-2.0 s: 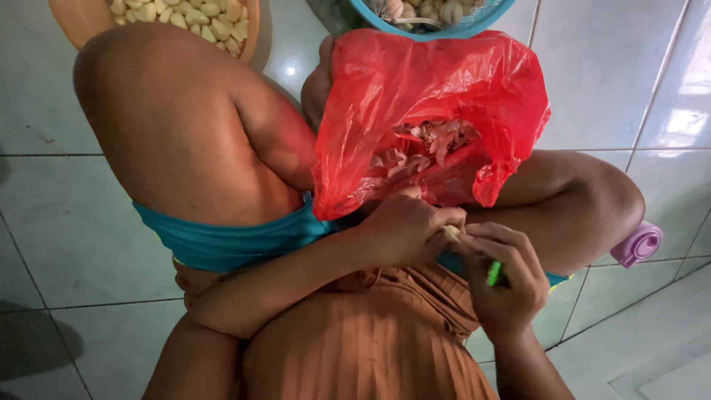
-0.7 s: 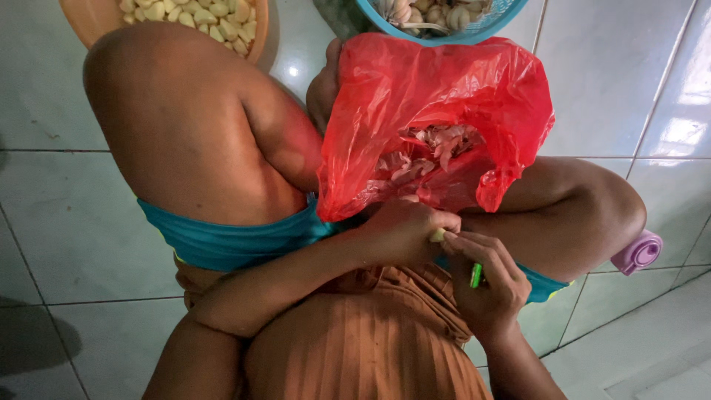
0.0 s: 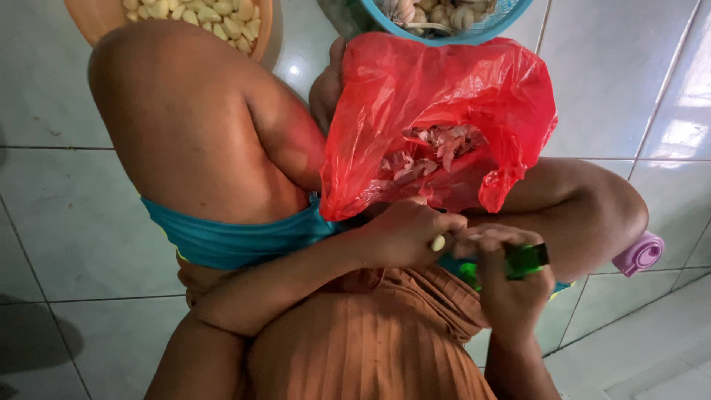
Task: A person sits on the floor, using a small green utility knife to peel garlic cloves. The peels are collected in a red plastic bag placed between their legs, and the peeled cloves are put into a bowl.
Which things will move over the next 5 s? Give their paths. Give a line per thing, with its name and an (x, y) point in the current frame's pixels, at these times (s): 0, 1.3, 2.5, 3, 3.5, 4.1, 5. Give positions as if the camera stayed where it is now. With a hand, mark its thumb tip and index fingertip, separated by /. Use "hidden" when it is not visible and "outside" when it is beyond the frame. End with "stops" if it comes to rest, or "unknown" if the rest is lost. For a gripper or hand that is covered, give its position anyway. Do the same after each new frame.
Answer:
green utility knife: (511, 262) (453, 114) (484, 118) (464, 220) (446, 256) (505, 217) (467, 230)
peeled garlic clove: (438, 242) (378, 89) hidden hidden hidden hidden hidden
left hand: (445, 255)/(454, 249) (447, 226)/(468, 197) (429, 236)/(442, 232) (432, 250)/(443, 258) (425, 246)/(434, 267) (422, 242)/(428, 252) (432, 227)/(446, 236)
right hand: (488, 241)/(488, 248) (419, 128)/(425, 89) (474, 134)/(485, 127) (448, 226)/(454, 216) (446, 240)/(446, 227) (468, 222)/(462, 205) (420, 255)/(412, 242)

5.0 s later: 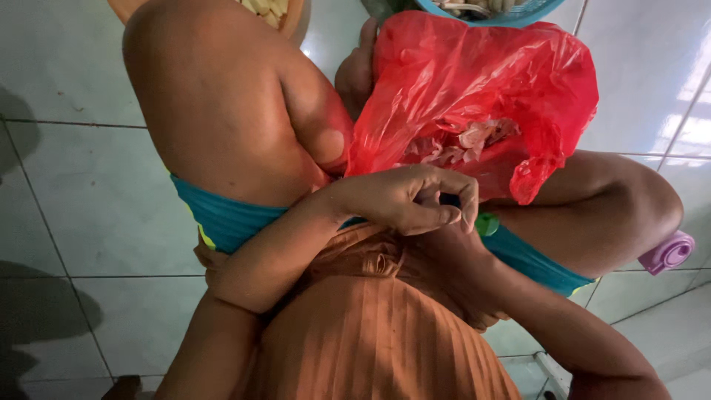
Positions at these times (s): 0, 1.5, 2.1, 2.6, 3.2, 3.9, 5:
green utility knife: (485, 224) outside (626, 22) (514, 219) (488, 222) (524, 217) (499, 239)
small garlic bulb piece: hidden hidden (559, 16) (457, 191) (455, 195) (448, 201) (453, 215)
left hand: (460, 220)/(474, 230) (457, 203)/(468, 212) (456, 199)/(462, 207) (475, 218)/(481, 191) (460, 218)/(461, 200) (466, 235)/(489, 205) (452, 230)/(472, 214)
right hand: (436, 248)/(428, 235) outside (571, 37)/(583, 19) (466, 217)/(479, 195) (451, 222)/(465, 193) (485, 219)/(473, 195) (450, 232)/(461, 216)

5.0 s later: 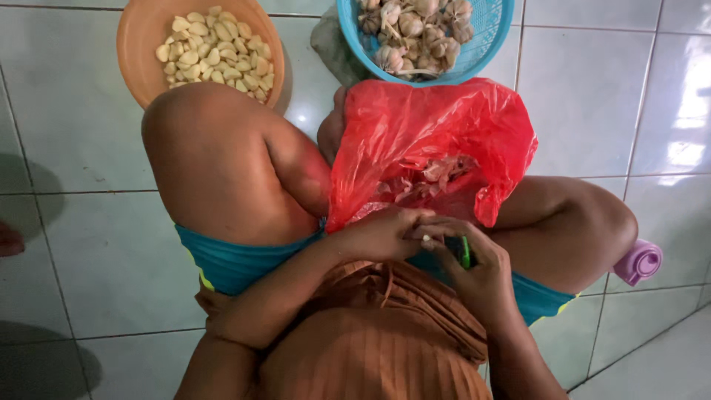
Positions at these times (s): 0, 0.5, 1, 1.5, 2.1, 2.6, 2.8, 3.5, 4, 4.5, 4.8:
green utility knife: (464, 252) (450, 263) (444, 264) (441, 261) (442, 270) (458, 272) (457, 272) (454, 261) (464, 264) (474, 267) (474, 271)
small garlic bulb piece: (425, 237) (420, 236) (423, 243) (425, 245) (433, 247) (434, 247) (433, 247) (433, 243) (440, 251) stops
left hand: (428, 252)/(445, 236) (426, 252)/(424, 266) (419, 260)/(421, 268) (433, 264)/(428, 270) (436, 267)/(422, 270) (440, 265)/(426, 266) (436, 267)/(439, 277) (439, 257)/(426, 262) (442, 273)/(441, 279) (446, 269)/(436, 277) (448, 267)/(428, 266)
right hand: (422, 250)/(430, 235) (454, 279)/(442, 231) (431, 276)/(432, 245) (436, 270)/(433, 246) (455, 262)/(447, 248) (441, 278)/(447, 250) (440, 279)/(446, 249) (449, 266)/(448, 248) (466, 260)/(454, 250) (461, 271)/(455, 241) (455, 274)/(456, 246)

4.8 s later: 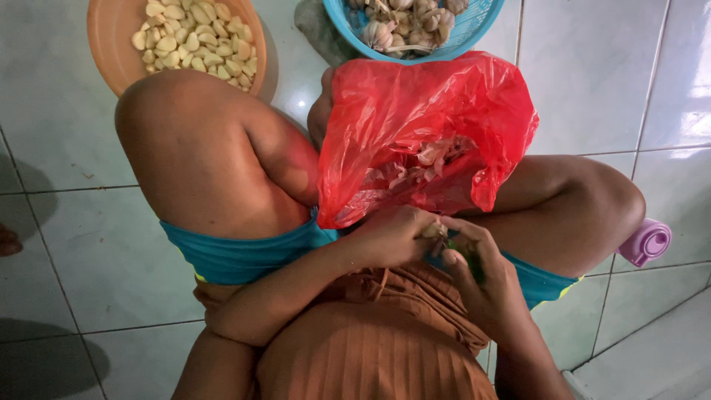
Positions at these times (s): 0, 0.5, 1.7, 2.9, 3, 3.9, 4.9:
left hand: (443, 252)/(423, 252) (434, 252)/(434, 265) (447, 236)/(440, 235) (445, 263)/(454, 225) (444, 255)/(446, 227) (449, 244)/(433, 243) (452, 250)/(435, 244)
right hand: (449, 261)/(451, 231) (467, 227)/(459, 213) (453, 254)/(449, 233) (417, 256)/(443, 226) (421, 244)/(439, 224) (450, 269)/(445, 238) (451, 268)/(449, 246)

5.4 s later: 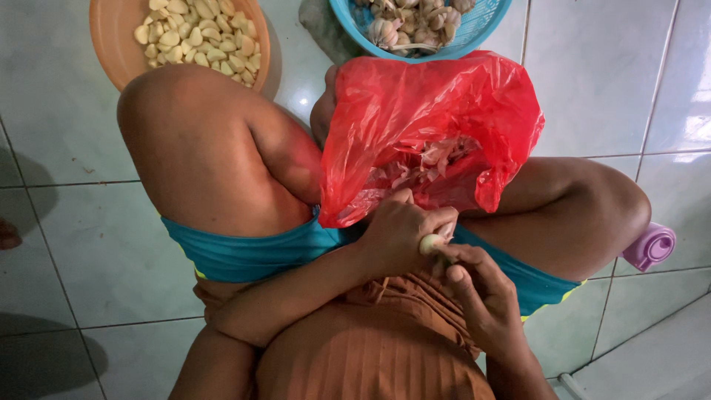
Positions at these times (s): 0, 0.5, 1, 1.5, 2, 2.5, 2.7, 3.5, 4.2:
green utility knife: (447, 261) (474, 265) (475, 252) (486, 247) (463, 262) (467, 268) (465, 268) (464, 292) (477, 229)
small garlic bulb piece: (431, 243) (439, 239) (435, 231) (430, 227) (433, 227) (433, 233) (432, 235) (433, 239) (438, 236)
left hand: (451, 254)/(440, 242) (450, 262)/(449, 242) (446, 243)/(449, 236) (438, 244)/(454, 215) (451, 244)/(437, 241) (447, 241)/(439, 242) (446, 245)/(440, 244) (452, 246)/(441, 239) (449, 247)/(451, 223)
right hand: (457, 276)/(442, 257) (442, 258)/(448, 251) (457, 242)/(454, 243) (448, 236)/(457, 224) (441, 253)/(439, 240) (451, 274)/(447, 240) (445, 273)/(445, 243) (462, 259)/(441, 246) (461, 219)/(459, 221)

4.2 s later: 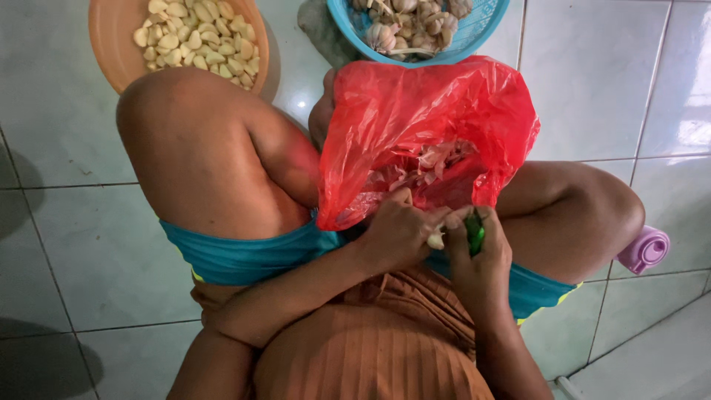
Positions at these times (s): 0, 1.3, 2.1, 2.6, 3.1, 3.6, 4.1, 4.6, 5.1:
green utility knife: (474, 232) (481, 235) (465, 243) (462, 246) (448, 296) (446, 259) (450, 264) (480, 249) (477, 241)
small garlic bulb piece: (435, 239) (428, 228) (429, 221) (427, 225) (426, 221) (427, 219) (429, 224) (433, 228) (434, 229)
left hand: (446, 251)/(448, 226) (440, 245)/(445, 227) (439, 233)/(428, 236) (436, 237)/(433, 229) (436, 220)/(442, 230) (436, 227)/(440, 228) (448, 236)/(434, 237) (440, 245)/(445, 220) (436, 248)/(433, 238)
right hand: (458, 223)/(456, 225) (454, 219)/(458, 221) (431, 232)/(433, 219) (436, 234)/(432, 222) (451, 267)/(439, 225) (440, 258)/(439, 232) (456, 256)/(446, 232) (440, 240)/(441, 231) (440, 234)/(445, 222)

